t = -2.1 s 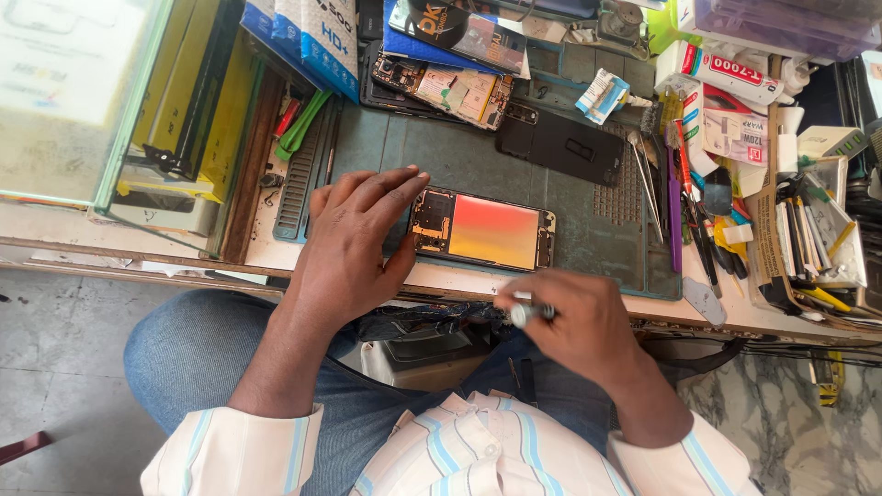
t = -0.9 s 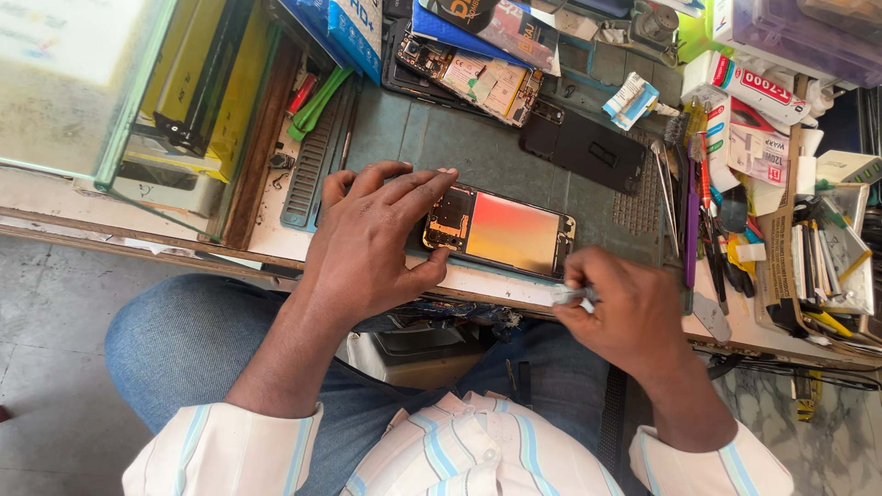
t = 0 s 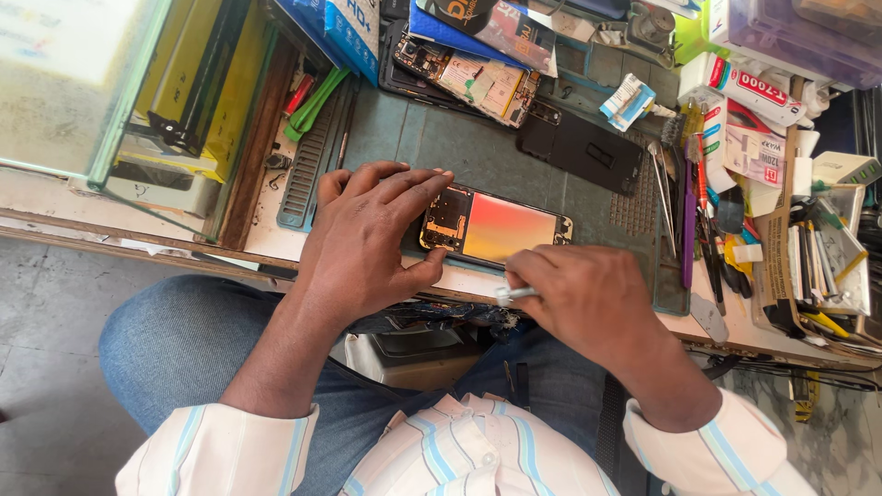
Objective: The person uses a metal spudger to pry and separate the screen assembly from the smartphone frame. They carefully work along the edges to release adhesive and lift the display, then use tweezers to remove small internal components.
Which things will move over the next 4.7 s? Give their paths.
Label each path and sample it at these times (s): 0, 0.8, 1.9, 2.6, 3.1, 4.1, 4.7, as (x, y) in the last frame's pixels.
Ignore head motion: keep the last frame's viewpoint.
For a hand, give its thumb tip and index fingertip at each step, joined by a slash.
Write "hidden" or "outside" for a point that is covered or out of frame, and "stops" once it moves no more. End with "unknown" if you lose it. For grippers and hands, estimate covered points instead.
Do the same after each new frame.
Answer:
silver precision screwdriver: (518, 293) (544, 302) (606, 295) (688, 280) (632, 247) (646, 243) (646, 243)
metal tweezers: (663, 197) (663, 197) (663, 197) (663, 197) (663, 197) (672, 280) (626, 306)
left hand: (436, 256)/(443, 173) (436, 256)/(445, 172) (432, 252)/(444, 171) (458, 259)/(448, 170) stops
right hand: (511, 305)/(524, 282) (528, 290)/(527, 271) (582, 284)/(591, 275) (687, 285)/(650, 276) (633, 222)/(660, 205) (678, 300)/(679, 252) (603, 309)/(605, 275)

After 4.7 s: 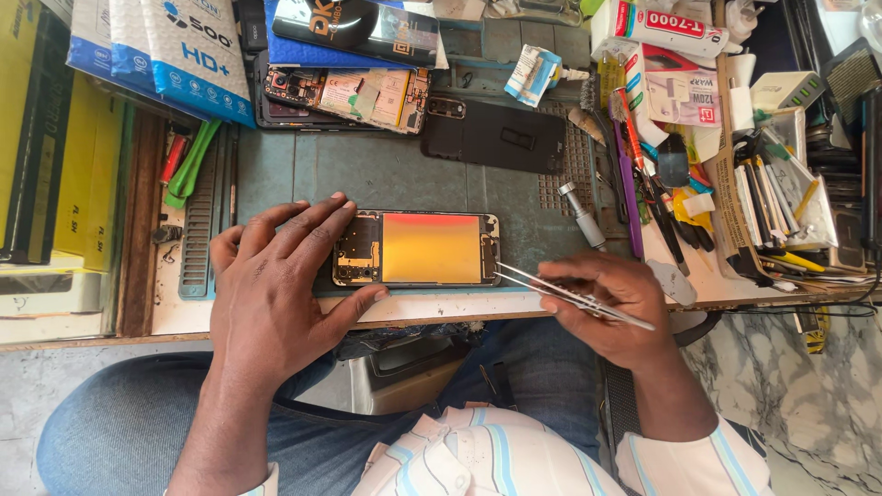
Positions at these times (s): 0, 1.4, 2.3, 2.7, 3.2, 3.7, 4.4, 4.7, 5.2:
metal tweezers: (576, 298) (570, 309) (574, 312) (572, 310) (568, 315) (579, 311) (570, 313) (578, 330) (516, 325)
right hand: (553, 305)/(548, 269) (536, 308)/(532, 291) (539, 310)/(538, 295) (538, 309)/(537, 296) (537, 314)/(530, 294) (540, 308)/(540, 293) (532, 310)/(537, 297) (536, 321)/(539, 313) (499, 300)/(507, 280)

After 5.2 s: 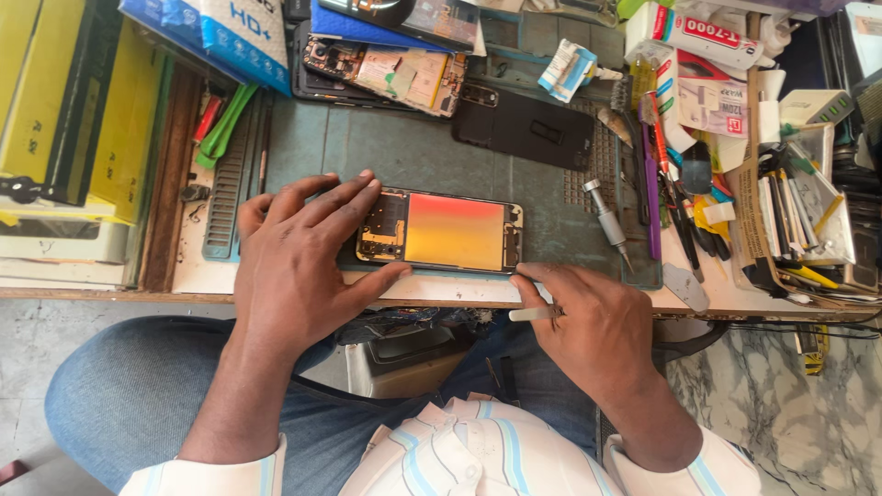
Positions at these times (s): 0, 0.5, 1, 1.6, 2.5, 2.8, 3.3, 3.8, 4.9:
metal tweezers: (535, 313) (501, 301) (549, 280) (629, 290) (586, 294) (586, 298) (577, 320) (560, 333) (548, 302)
left hand: (407, 271)/(369, 184) (399, 275)/(363, 185) (395, 276)/(358, 190) (391, 282)/(358, 190) (398, 278)/(363, 189) (397, 277)/(362, 188) (397, 277)/(362, 191) (399, 277)/(365, 189) (504, 277)/(491, 266)
right hand: (519, 287)/(529, 268) (514, 298)/(525, 279) (541, 283)/(543, 278) (665, 261)/(581, 274) (534, 294)/(540, 281) (533, 294)/(535, 283) (520, 303)/(528, 292) (511, 302)/(526, 298) (514, 286)/(519, 250)

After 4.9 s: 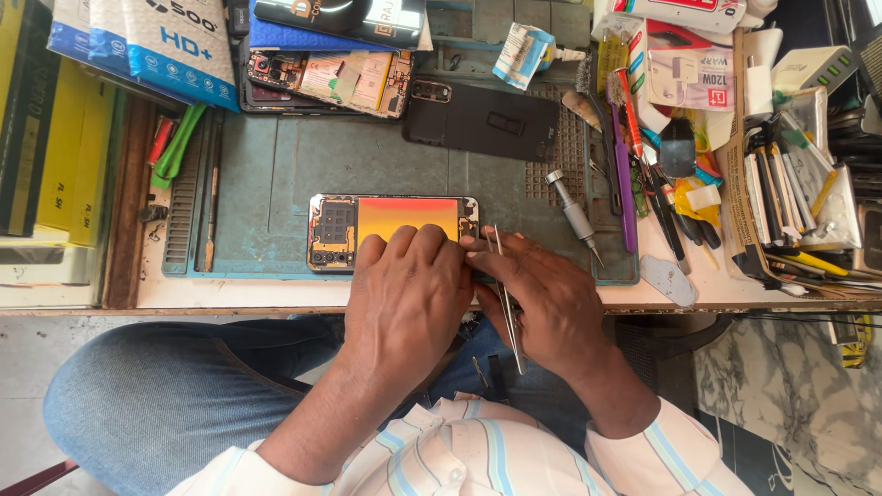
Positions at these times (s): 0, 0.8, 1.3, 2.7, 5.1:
left hand: (463, 280)/(451, 269) (441, 264)/(442, 257) (403, 251)/(402, 244) (279, 329)/(264, 328) unknown
right hand: (477, 287)/(475, 252) (469, 283)/(483, 267) stops

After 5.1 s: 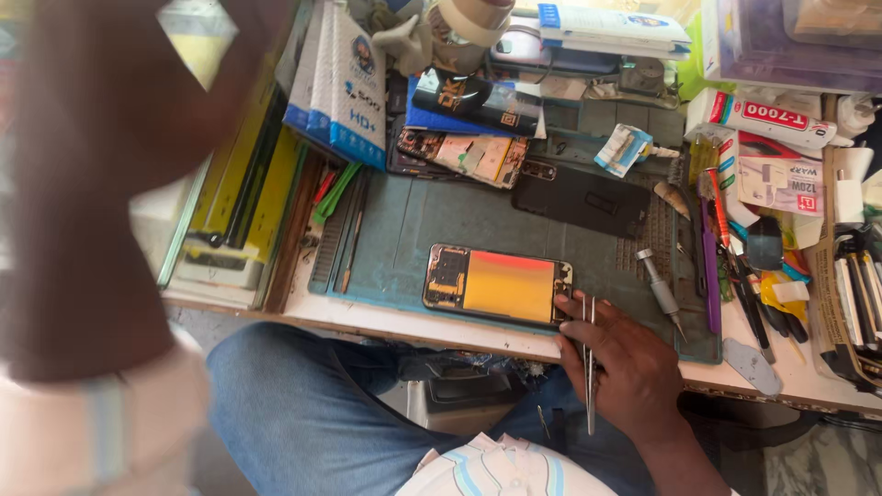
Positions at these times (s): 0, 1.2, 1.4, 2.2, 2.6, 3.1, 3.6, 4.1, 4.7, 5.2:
metal tweezers: (590, 365) (649, 353) (640, 355) (617, 348) (611, 345) (605, 344) (641, 331) (645, 329) (647, 354) (603, 370)
right hand: (562, 338)/(570, 327) (606, 323)/(613, 295) (600, 325)/(604, 301) (589, 312)/(598, 304) (582, 312)/(593, 301) (575, 310)/(588, 299) (594, 304)/(599, 292) (598, 310)/(597, 293) (610, 320)/(613, 302) (578, 345)/(590, 333)

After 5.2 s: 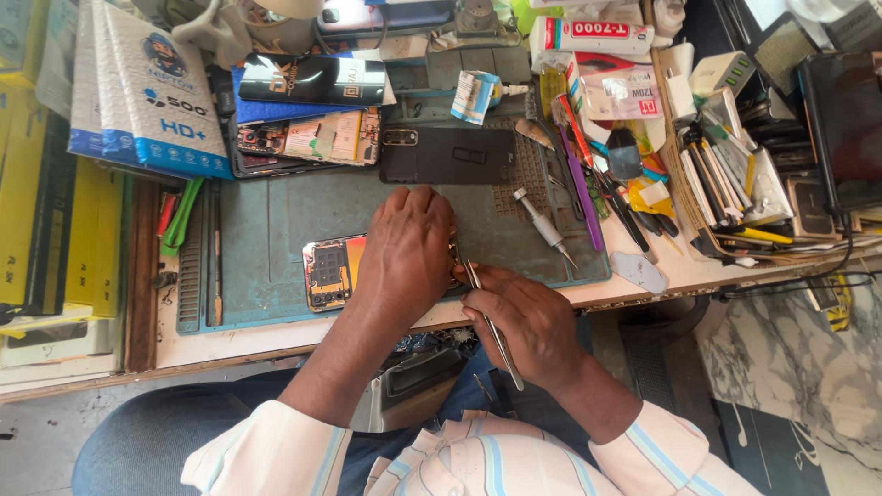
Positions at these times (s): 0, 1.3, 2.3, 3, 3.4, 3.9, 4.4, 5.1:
left hand: (445, 250)/(443, 225) (456, 237)/(447, 214) (412, 190)/(410, 192) (438, 216)/(447, 223) (444, 223)/(447, 215) (432, 229)/(435, 221) (436, 222)/(436, 227) (433, 222)/(439, 229)

